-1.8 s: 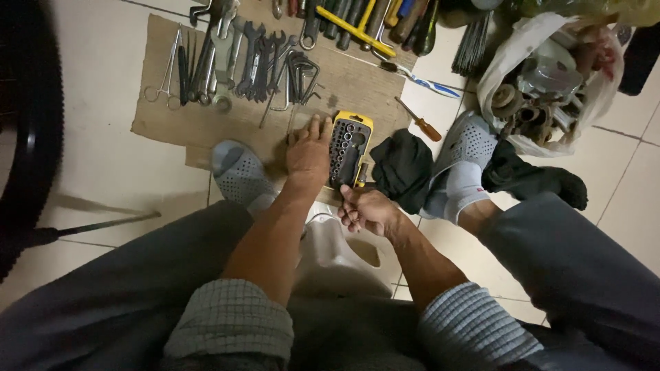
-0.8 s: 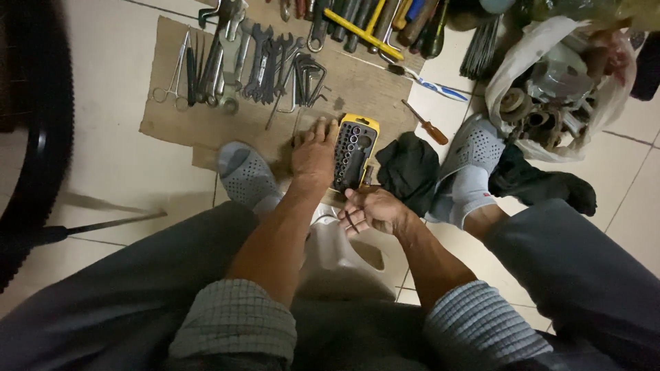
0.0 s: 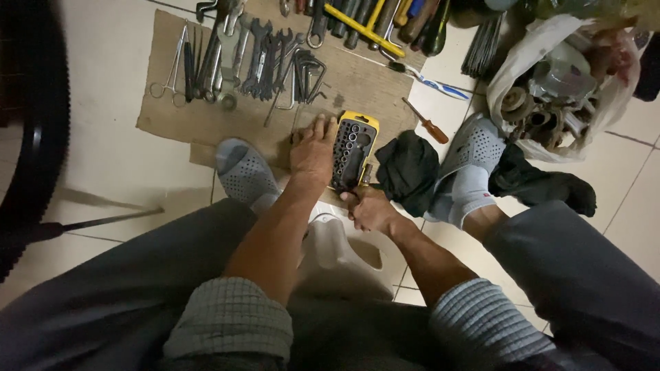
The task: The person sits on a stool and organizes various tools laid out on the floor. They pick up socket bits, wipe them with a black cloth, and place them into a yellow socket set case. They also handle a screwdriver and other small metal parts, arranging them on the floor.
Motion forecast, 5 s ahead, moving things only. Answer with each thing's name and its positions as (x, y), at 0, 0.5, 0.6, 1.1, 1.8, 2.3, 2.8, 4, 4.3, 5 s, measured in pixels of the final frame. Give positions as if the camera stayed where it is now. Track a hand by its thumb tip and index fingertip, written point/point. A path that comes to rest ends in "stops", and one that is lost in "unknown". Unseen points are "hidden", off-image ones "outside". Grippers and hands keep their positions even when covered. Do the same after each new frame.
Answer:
yellow and black ratchet screwdriver: (365, 177) (365, 177) (365, 177) (365, 177) (365, 177) (365, 177) (365, 177) (412, 183) (452, 173) (470, 175)
dark metal pliers: (349, 196) (347, 193) (347, 193) (348, 196) (381, 185) (392, 169) (402, 178) hidden hidden (413, 174)
small silver socket: hidden hidden hidden hidden hidden (378, 152) (379, 150) (412, 147) (447, 140) (462, 161)
left hand: (322, 158)/(331, 118) (325, 164)/(333, 118) (326, 168)/(337, 117) (327, 185)/(343, 120) (333, 184)/(342, 115) (379, 162)/(373, 143) (388, 160)/(383, 143) (408, 149)/(411, 130) (445, 147)/(447, 121) (455, 170)/(476, 145)
right hand: (343, 198)/(348, 203) (344, 219)/(349, 217) (344, 206)/(349, 211) (344, 186)/(350, 205) (380, 186)/(386, 201) (385, 180)/(404, 186) (401, 178)/(413, 184) (415, 199)/(410, 173) (446, 203)/(456, 161) (483, 221)/(491, 177)

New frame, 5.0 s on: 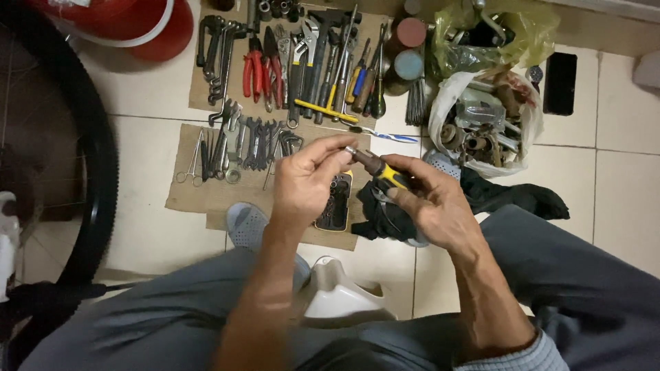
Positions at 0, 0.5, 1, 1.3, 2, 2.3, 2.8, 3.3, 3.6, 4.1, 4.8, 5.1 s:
yellow and black ratchet screwdriver: (385, 172) (389, 171) (391, 178) (387, 171) (370, 216) (360, 227) (356, 227) (353, 221) (352, 216) (349, 236) stops
dark metal pliers: (386, 209) (386, 209) (386, 209) (386, 209) (386, 209) (386, 209) (386, 209) (386, 209) (386, 209) (380, 200) (391, 194) (348, 201)
black wiping cloth: (383, 214) (383, 214) (383, 214) (383, 214) (383, 214) (383, 214) (383, 214) (383, 214) (383, 214) (383, 214) (375, 207) (356, 176)
small silver socket: (350, 150) (348, 153) (356, 160) (329, 142) hidden hidden hidden hidden hidden hidden hidden hidden
left hand: (347, 157)/(353, 139) (346, 157)/(348, 140) (344, 156)/(352, 147) (320, 140)/(325, 132) (303, 182)/(303, 187) (315, 182)/(315, 184) (323, 172)/(315, 168) (327, 174)/(320, 180) (326, 179)/(316, 182) (315, 176)/(298, 177) (317, 196)/(303, 196) (313, 193)/(303, 196)
right hand: (393, 197)/(386, 164) (396, 192)/(392, 162) (389, 200)/(388, 165) (385, 195)/(384, 158) (361, 216)/(369, 212) (357, 219)/(366, 214) (354, 229)/(364, 222) (353, 231)/(355, 224) (349, 219)/(350, 210) (367, 213)/(377, 204) (390, 201)/(400, 199) (334, 189)/(348, 199)

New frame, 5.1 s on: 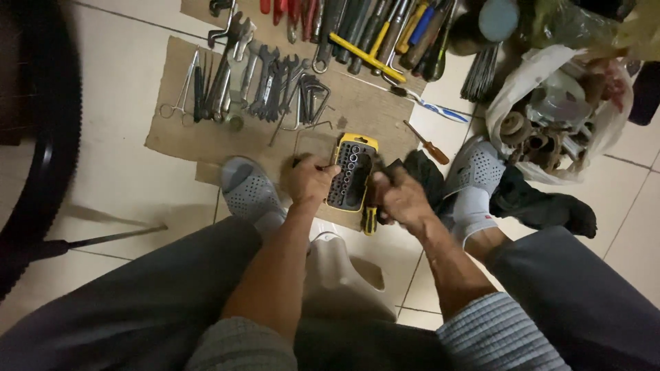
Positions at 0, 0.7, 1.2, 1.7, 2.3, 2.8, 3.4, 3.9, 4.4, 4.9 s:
dark metal pliers: (383, 185) (340, 179) (341, 179) (341, 177) (343, 174) (354, 176) (359, 175) (383, 161) (388, 161) (410, 190)
small metal adapter bit: hidden hidden hidden hidden hidden hidden hidden hidden (369, 133) (382, 135)
left hand: (340, 166)/(326, 164) (338, 161)/(327, 161) (337, 162)/(328, 162) (335, 163)/(329, 162) (328, 159)/(329, 159) (329, 165)/(319, 164) (368, 193)/(339, 177) (352, 165)/(334, 165) (363, 132)/(365, 134) (382, 140)/(378, 133)
right hand: (373, 175)/(383, 184) (354, 165)/(350, 182) (352, 164)/(349, 182) (353, 161)/(346, 176) (351, 158)/(348, 177) (356, 172)/(363, 188) (360, 166)/(362, 184) (397, 151)/(395, 175) (408, 156)/(403, 181) (405, 193)/(411, 202)

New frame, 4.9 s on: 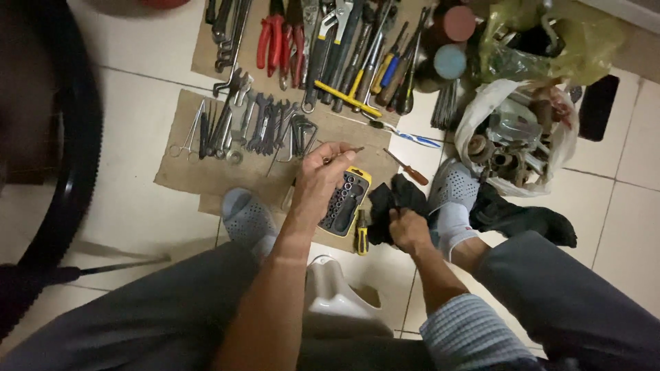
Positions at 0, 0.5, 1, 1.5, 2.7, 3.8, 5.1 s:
dark metal pliers: (395, 209) (404, 221) (425, 250) stops
small silver socket: hidden (361, 167) (384, 179) (414, 199) (440, 194) (435, 206) (418, 186)
small metal adapter bit: (356, 150) (396, 163) (426, 189) (418, 200) (440, 191) (444, 200) (438, 193)
left hand: (355, 154)/(353, 149) (394, 170)/(392, 162) (385, 161)/(405, 149) (410, 173)/(413, 177) (436, 198)/(439, 169) (436, 199)/(444, 195) (410, 167)/(417, 170)
right hand: (390, 212)/(397, 221) (399, 178)/(403, 156) (435, 199)/(441, 180) (418, 210)/(425, 197) (452, 197)/(454, 184) (444, 208)/(469, 185) (436, 207)/(451, 192)

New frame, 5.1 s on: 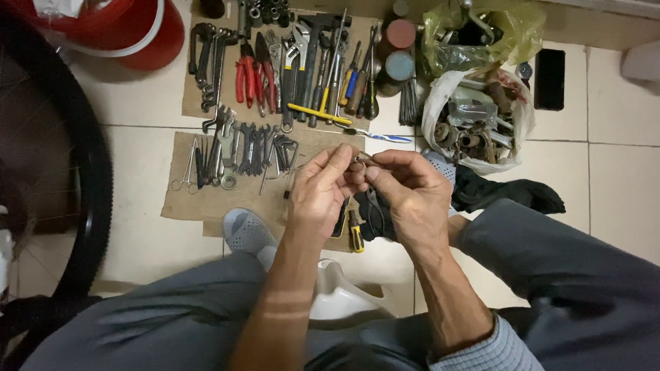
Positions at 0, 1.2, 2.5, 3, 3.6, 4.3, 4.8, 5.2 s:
yellow socket set case: (341, 216) (341, 216) (341, 216) (341, 216) (341, 216) (341, 216) (341, 216) (341, 149)
left hand: (344, 147)/(355, 150) (344, 142)/(351, 149) (342, 188)/(343, 183) (344, 188)/(345, 183) (344, 203)/(344, 198) (339, 208)/(339, 206) (317, 173)/(318, 185) (318, 166)/(312, 175)
right hand: (367, 171)/(377, 157) (375, 161)/(375, 154) (345, 192)/(347, 187) (344, 194)/(345, 189) (346, 201)/(346, 196) (347, 207)/(346, 200) (348, 220)/(350, 214) (342, 221)/(343, 217)

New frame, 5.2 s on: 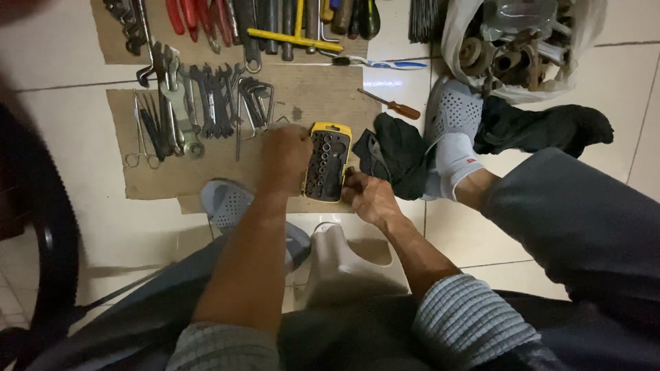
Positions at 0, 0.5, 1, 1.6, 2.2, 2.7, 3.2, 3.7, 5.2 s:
black wiping cloth: (394, 154) (394, 154) (394, 154) (394, 154) (394, 154) (394, 154) (381, 156) (379, 168) (386, 185)
left hand: (304, 130)/(298, 146) (308, 131)/(306, 144) (312, 127)/(303, 143) (317, 140)/(307, 135) (298, 137)/(308, 149) (305, 151)/(309, 142) (310, 155)/(314, 159) (314, 168)/(314, 168) (337, 173)/(339, 161)
right hand: (343, 191)/(345, 183) (344, 191)/(345, 184) (344, 188)/(344, 184) (346, 195)/(349, 182) (357, 182)/(355, 175) (372, 177)/(378, 173) (387, 166)/(403, 153) (404, 150)/(408, 148) (404, 150)/(410, 142)

